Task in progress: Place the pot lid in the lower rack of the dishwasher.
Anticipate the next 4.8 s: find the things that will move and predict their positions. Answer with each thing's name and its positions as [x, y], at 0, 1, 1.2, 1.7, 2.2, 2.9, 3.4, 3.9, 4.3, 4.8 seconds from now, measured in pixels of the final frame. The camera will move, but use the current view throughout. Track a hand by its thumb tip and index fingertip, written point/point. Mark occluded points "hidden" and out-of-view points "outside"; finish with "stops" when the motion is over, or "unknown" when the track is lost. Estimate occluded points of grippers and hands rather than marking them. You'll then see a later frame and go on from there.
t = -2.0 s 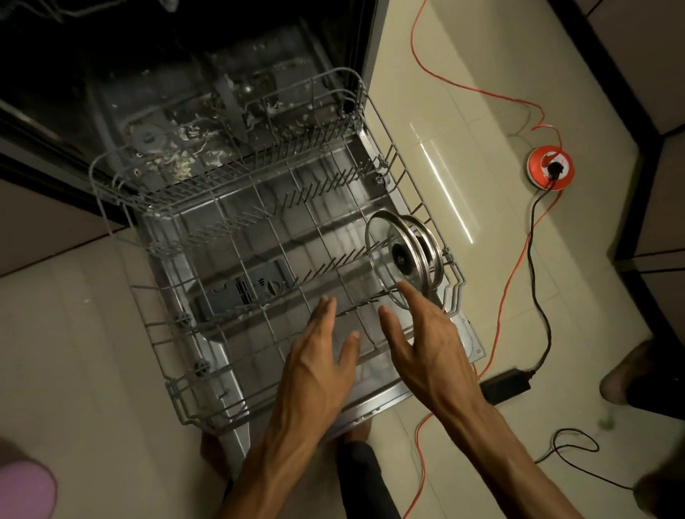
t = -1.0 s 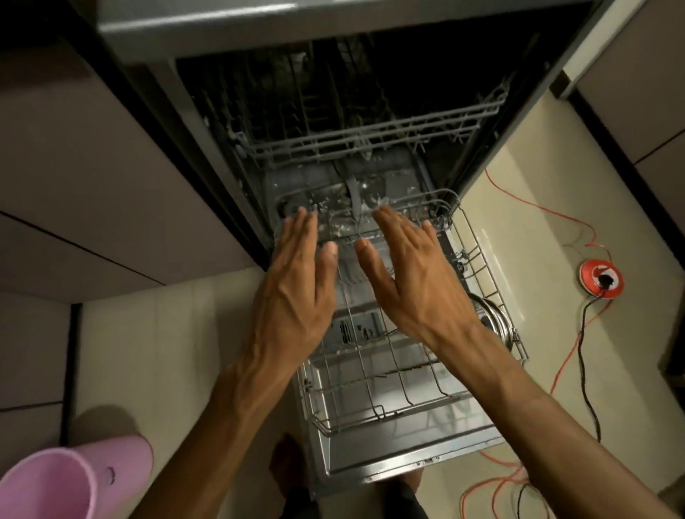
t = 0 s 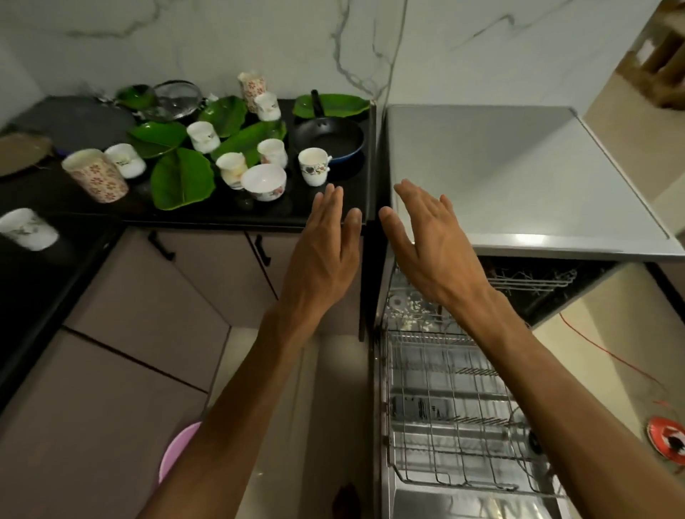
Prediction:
left hand: [354, 212]/[335, 185] [178, 187]/[162, 162] [131, 162]/[122, 141] [95, 134]/[95, 125] [120, 100]/[117, 93] [127, 75]/[125, 72] [138, 88]/[133, 90] [149, 106]/[147, 111] [149, 109]/[147, 102] [140, 91]/[126, 69]
right hand: [385, 209]/[396, 184] [199, 176]/[210, 155] [151, 151]/[171, 136] [113, 127]/[131, 107] [136, 85]/[156, 82] [145, 69]/[161, 69] [162, 83]/[175, 85] [189, 98]/[198, 103] [189, 99]/[187, 98] [184, 73]/[184, 77]

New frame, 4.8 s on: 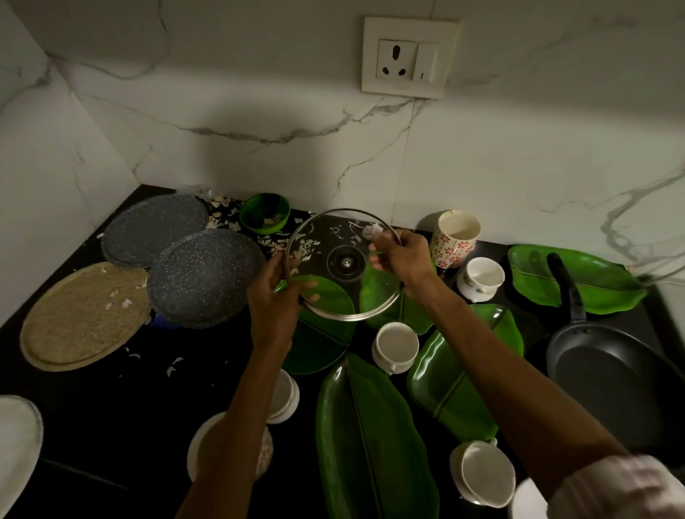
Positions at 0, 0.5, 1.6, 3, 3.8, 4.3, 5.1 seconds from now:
glass pot lid with black knob: [345, 263] [369, 289] [523, 454] outside hidden hidden outside
left hand: [315, 283]/[303, 253] [335, 312]/[321, 288] [440, 426]/[435, 390] outside unknown
right hand: [378, 238]/[374, 242] [406, 277]/[409, 262] [598, 475]/[576, 453] outside unknown

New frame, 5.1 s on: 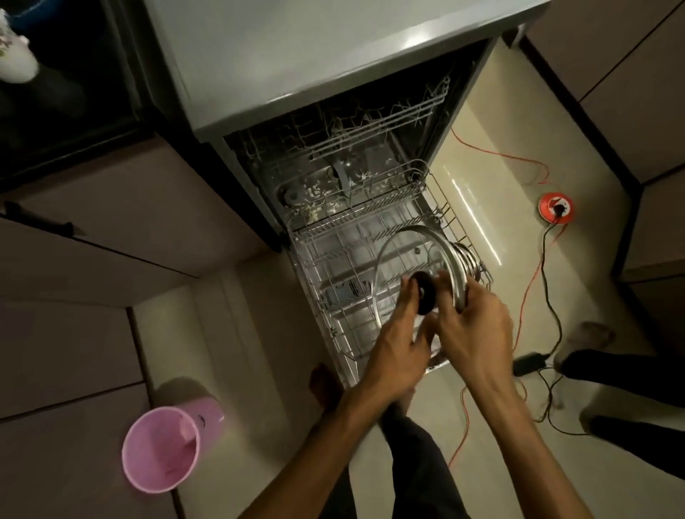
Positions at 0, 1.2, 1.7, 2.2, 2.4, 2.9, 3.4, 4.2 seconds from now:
glass pot lid with black knob: [420, 287] [469, 266] [458, 264] [451, 267] stops
left hand: [438, 313]/[416, 269] [481, 286]/[474, 271] [464, 282]/[470, 272] [456, 289]/[464, 282] [453, 289]/[461, 284] stops
right hand: [441, 284]/[436, 296] [477, 267]/[477, 263] [466, 264]/[466, 258] [457, 273]/[457, 265] stops

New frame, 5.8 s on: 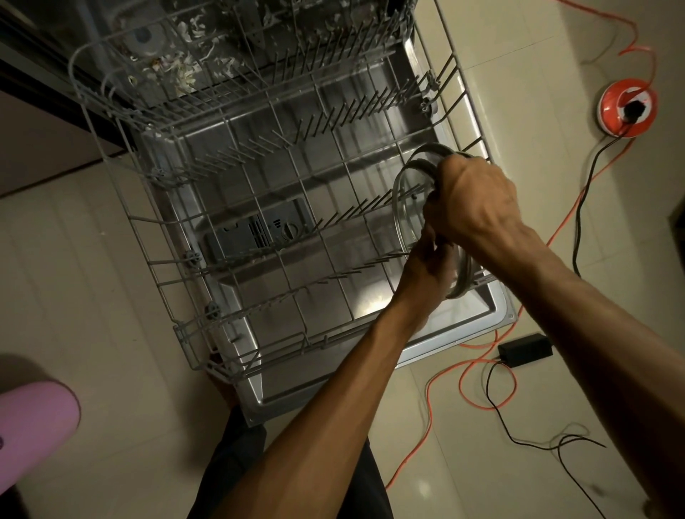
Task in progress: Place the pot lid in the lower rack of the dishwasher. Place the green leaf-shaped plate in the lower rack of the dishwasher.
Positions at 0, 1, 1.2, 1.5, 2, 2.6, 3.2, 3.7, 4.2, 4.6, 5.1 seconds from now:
glass pot lid with black knob: [418, 211] [413, 204] [423, 207] [432, 211] [430, 201] [425, 214] [85, 383] stops
left hand: [448, 244]/[458, 249] [416, 227]/[433, 228] [412, 209]/[409, 199] [422, 198]/[377, 167] [437, 201]/[399, 153] [439, 198]/[398, 151] [374, 236]/[345, 179] [224, 157]/[180, 83] unknown
right hand: [431, 189]/[435, 181] [421, 209]/[419, 203] [428, 265]/[428, 237] [425, 250]/[430, 216] [432, 243]/[438, 211] [438, 244]/[433, 214] [385, 214]/[407, 178] [259, 136]/[309, 87] unknown

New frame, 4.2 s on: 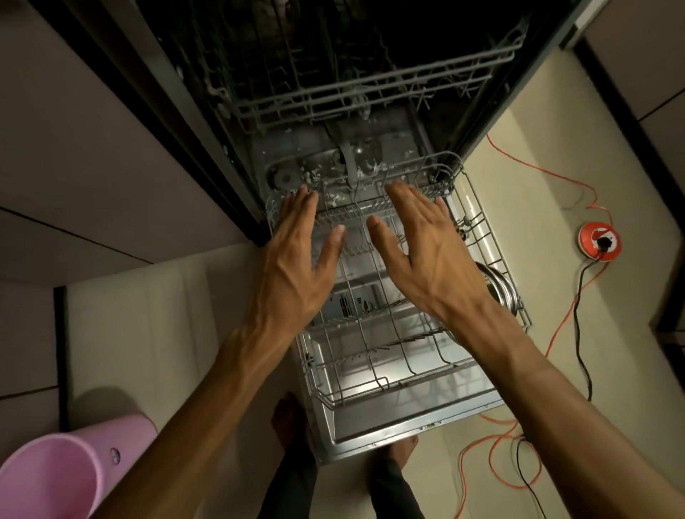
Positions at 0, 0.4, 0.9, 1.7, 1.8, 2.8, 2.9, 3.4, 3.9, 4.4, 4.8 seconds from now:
left hand: [341, 228]/[309, 186] [228, 132]/[194, 87] outside unknown
right hand: [374, 218]/[391, 182] [286, 125]/[317, 81] outside unknown

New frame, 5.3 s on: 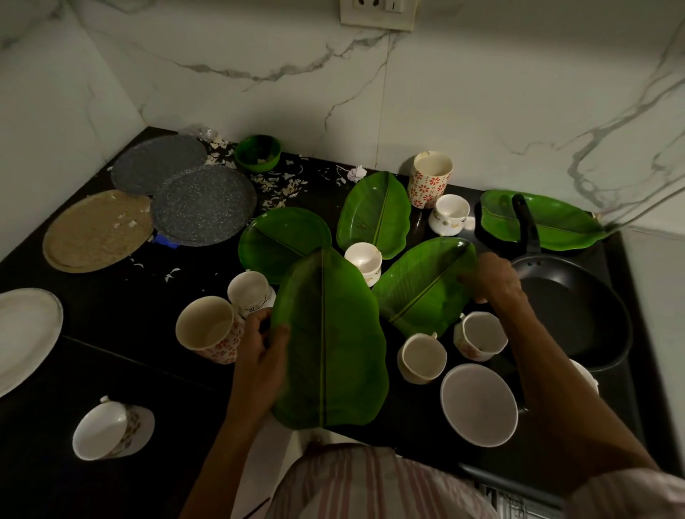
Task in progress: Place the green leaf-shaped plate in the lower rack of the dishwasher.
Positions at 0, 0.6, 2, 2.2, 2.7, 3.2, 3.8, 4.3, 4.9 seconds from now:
large green leaf-shaped plate: [327, 340] [333, 332] [351, 335] [353, 329] [353, 320] [341, 315] [336, 307] [341, 307] [357, 314]
green leaf-shaped plate: [424, 286] [429, 285] [374, 312] [373, 309] [356, 316] [343, 314] [338, 308] [344, 306] [361, 308]
green leaf-shaped plate: [374, 215] [374, 215] [374, 215] [374, 215] [374, 215] [373, 213] [386, 196] [400, 208] [381, 286]
left hand: [285, 319]/[288, 307] [289, 313]/[292, 301] [304, 293]/[312, 281] [303, 291]/[313, 280] [316, 298]/[319, 279] [301, 294]/[300, 275] [295, 288]/[289, 271] [303, 283]/[296, 268] [312, 282]/[314, 266]
right hand: [466, 276]/[477, 277] [479, 275]/[479, 285] [409, 255]/[429, 274] [401, 253]/[411, 264] [385, 245]/[387, 261] [389, 234]/[400, 243] [414, 198]/[424, 190] [443, 211]/[454, 211] [427, 287]/[440, 289]

